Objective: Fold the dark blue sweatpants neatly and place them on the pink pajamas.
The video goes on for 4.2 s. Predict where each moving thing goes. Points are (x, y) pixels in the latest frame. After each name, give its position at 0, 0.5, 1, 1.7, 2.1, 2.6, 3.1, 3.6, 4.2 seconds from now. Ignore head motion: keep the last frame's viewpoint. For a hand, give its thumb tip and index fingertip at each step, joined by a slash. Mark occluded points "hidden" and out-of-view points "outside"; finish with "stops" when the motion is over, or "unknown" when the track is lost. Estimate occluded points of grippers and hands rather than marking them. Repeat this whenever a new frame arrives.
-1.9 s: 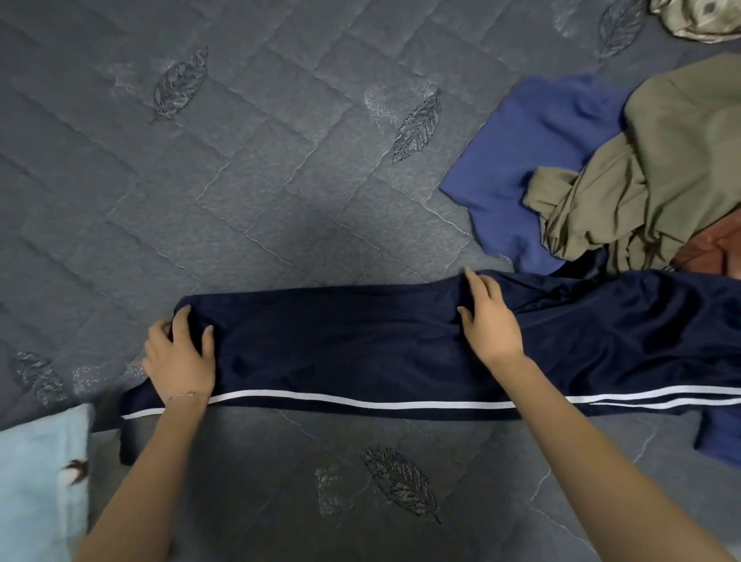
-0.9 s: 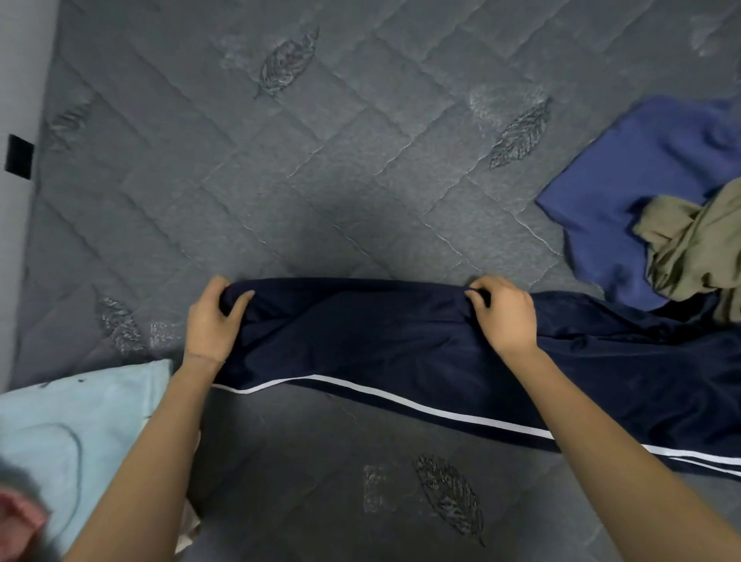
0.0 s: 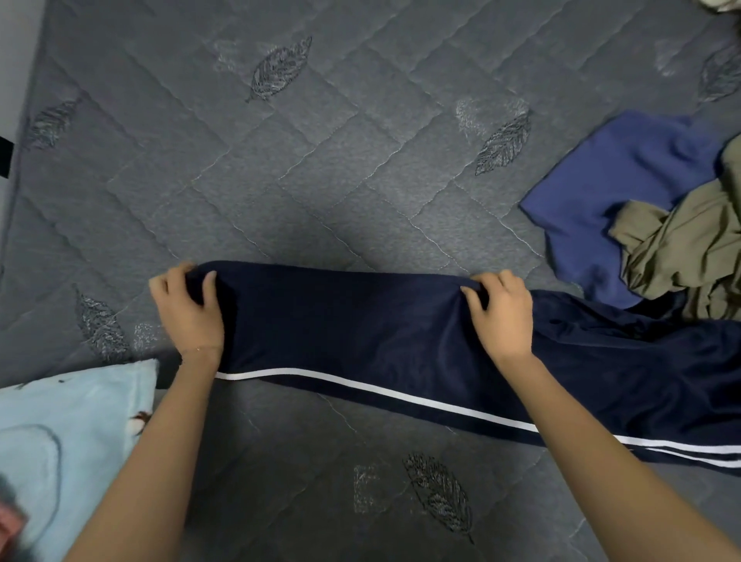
dark blue sweatpants with white stripes: (463, 353) (515, 362) (588, 384) (644, 398) (680, 396) (672, 401) (661, 400) (656, 396) (631, 388)
left hand: (211, 274)/(193, 265) (234, 300)/(209, 326) (316, 315)/(305, 308) (500, 351)/(488, 352) (591, 371)/(576, 366) (643, 379)/(633, 372) (652, 330)/(656, 324) (644, 334)/(647, 329) (624, 325)/(630, 310)
right hand: (468, 289)/(475, 283) (435, 345)/(454, 301) (491, 363)/(523, 321) outside outside outside outside outside (652, 387)/(675, 370)

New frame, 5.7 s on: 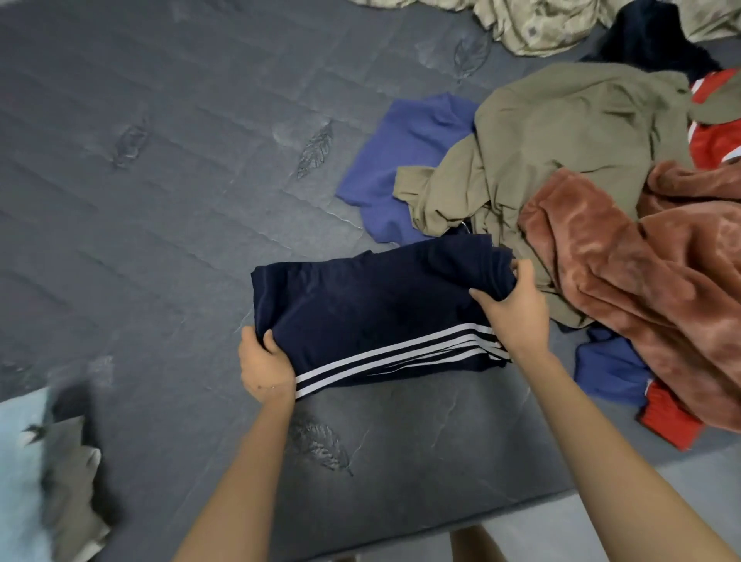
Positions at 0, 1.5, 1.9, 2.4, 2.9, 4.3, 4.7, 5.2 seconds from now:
dark blue sweatpants with white stripes: (382, 311) (226, 373) (186, 372) (183, 388) (191, 389) (222, 410) (62, 456) outside
left hand: (262, 334)/(264, 342) (261, 346)/(276, 337) (184, 362)/(192, 357) (133, 395)/(105, 371) (197, 403)/(178, 375) (186, 413)/(210, 417) outside/(1, 466) outside
right hand: (472, 290)/(503, 273) (289, 339)/(313, 316) (189, 372)/(188, 347) (187, 397)/(215, 354) (197, 365)/(199, 328) (226, 374)/(233, 378) (69, 399)/(121, 404) outside

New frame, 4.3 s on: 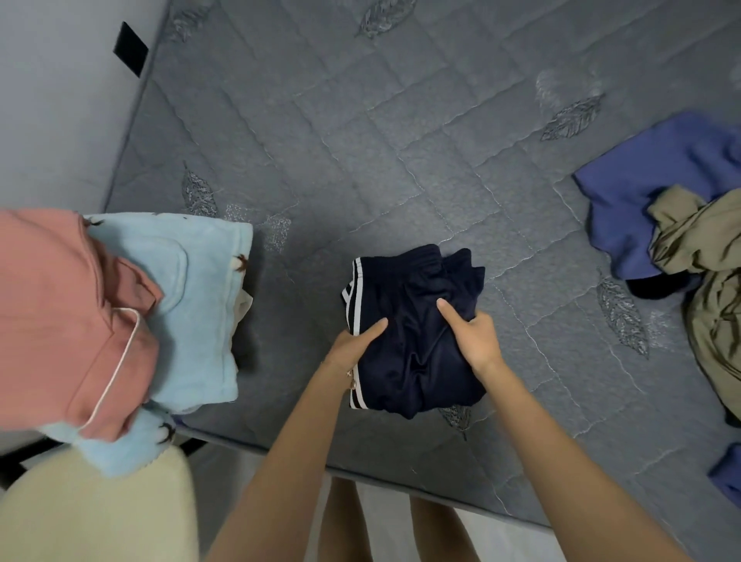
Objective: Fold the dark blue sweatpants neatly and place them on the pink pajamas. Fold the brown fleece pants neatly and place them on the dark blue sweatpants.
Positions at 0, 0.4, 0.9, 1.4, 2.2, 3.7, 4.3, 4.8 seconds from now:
dark blue sweatpants with white stripes: (415, 330) (390, 290) (264, 244) (206, 268) (201, 275) hidden hidden hidden
brown fleece pants: outside outside outside outside outside outside outside (686, 410)
left hand: (394, 318)/(382, 327) (321, 304)/(313, 297) outside outside outside outside outside outside
right hand: (438, 301)/(438, 308) (435, 277)/(439, 300) (29, 248)/(75, 286) outside outside/(56, 218) outside outside outside

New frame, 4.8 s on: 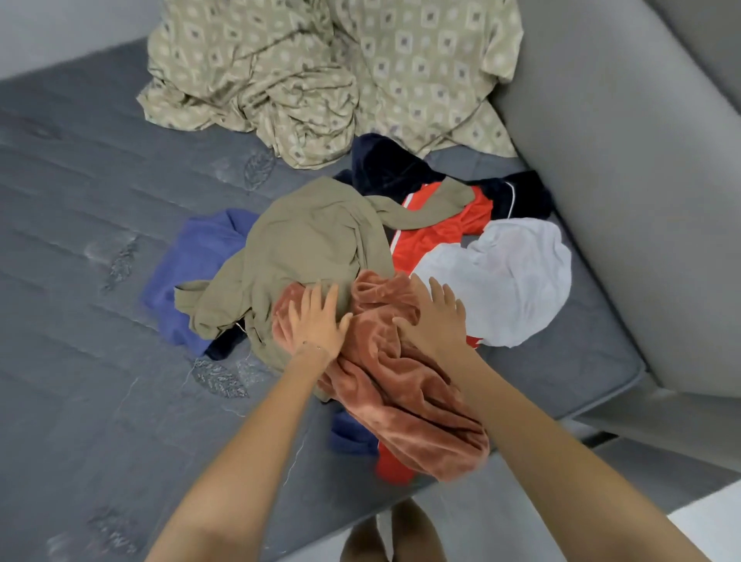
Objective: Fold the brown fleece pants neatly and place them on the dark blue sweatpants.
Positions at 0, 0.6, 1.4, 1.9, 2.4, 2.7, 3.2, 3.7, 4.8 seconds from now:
brown fleece pants: (394, 371) (383, 368) outside outside outside (196, 503) (239, 492) (97, 521) hidden
left hand: (348, 310)/(333, 282) (346, 286)/(339, 295) outside outside (18, 472)/(23, 438) (184, 442)/(177, 411) (260, 435)/(252, 410) (122, 418)/(115, 416) unknown
right hand: (398, 313)/(418, 272) (378, 287)/(387, 292) outside outside (110, 460)/(144, 407) (207, 447)/(233, 405) (269, 462)/(287, 451) (144, 458)/(167, 452) unknown

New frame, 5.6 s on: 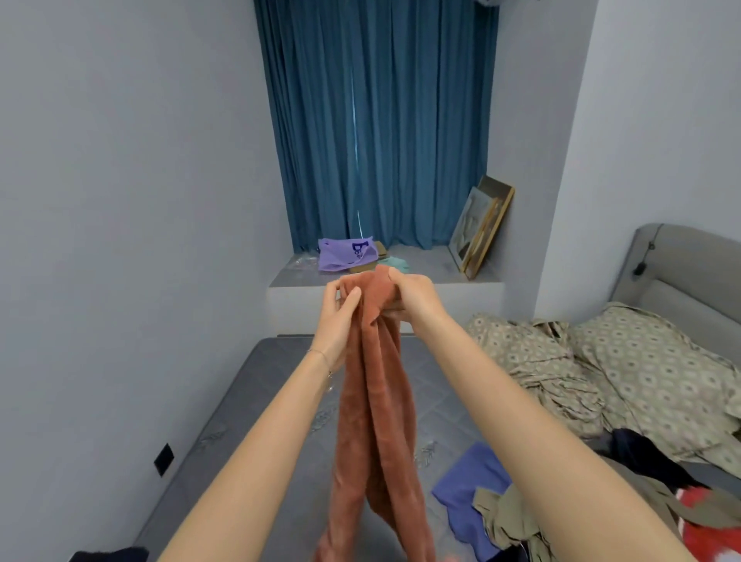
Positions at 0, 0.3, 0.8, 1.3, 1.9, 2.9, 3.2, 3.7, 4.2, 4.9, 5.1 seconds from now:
brown fleece pants: (374, 411) (376, 415) (349, 408) (309, 400) (549, 538) outside outside outside outside outside outside
left hand: (363, 291)/(361, 286) (353, 304)/(351, 292) (327, 296)/(335, 295) (283, 293)/(295, 310) (533, 467)/(534, 473) outside/(474, 553) outside/(437, 554) outside (351, 540)/(343, 534) (327, 540)/(315, 549) (374, 550)/(368, 533)
right hand: (387, 274)/(379, 283) (373, 294)/(371, 287) (333, 299)/(343, 298) (351, 307)/(363, 310) (605, 482)/(626, 513) outside outside outside (437, 555)/(442, 550) (405, 550)/(414, 559) (410, 555)/(421, 547)

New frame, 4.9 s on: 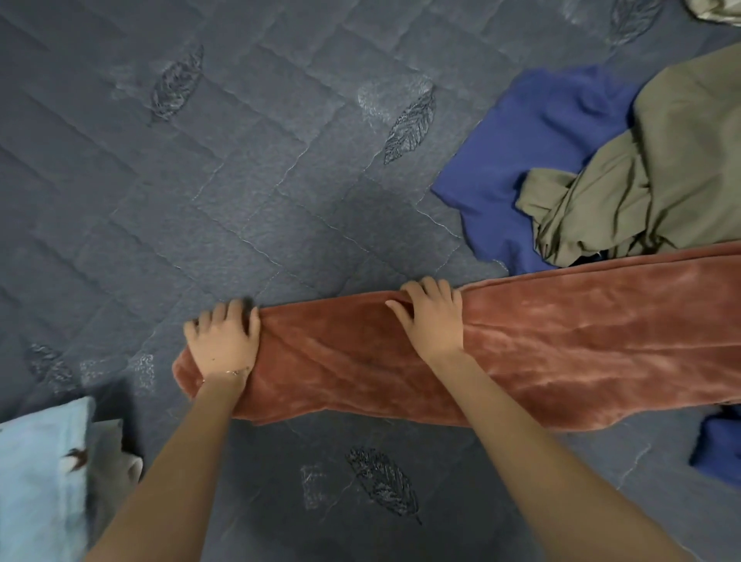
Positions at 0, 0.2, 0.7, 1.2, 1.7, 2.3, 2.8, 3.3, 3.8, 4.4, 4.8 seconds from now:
brown fleece pants: (475, 353) (491, 353) (551, 349) (601, 353) (610, 359) (459, 376) (336, 376) (348, 367) (357, 366) (258, 420) (227, 394)
left hand: (251, 312)/(237, 321) (337, 309)/(322, 281) (525, 295)/(496, 257) (712, 321)/(720, 275) outside (465, 357)/(443, 326) (216, 357)/(197, 336) (316, 365)/(305, 325) (355, 376)/(346, 333) (246, 373)/(251, 349) (171, 371)/(160, 350)
right hand: (391, 299)/(408, 301) (403, 309)/(419, 282) (609, 293)/(626, 253) outside outside (500, 362)/(475, 335) (339, 382)/(361, 324) (364, 362)/(383, 314) (441, 325)/(474, 321) (240, 369)/(234, 359) (224, 408)/(220, 348)

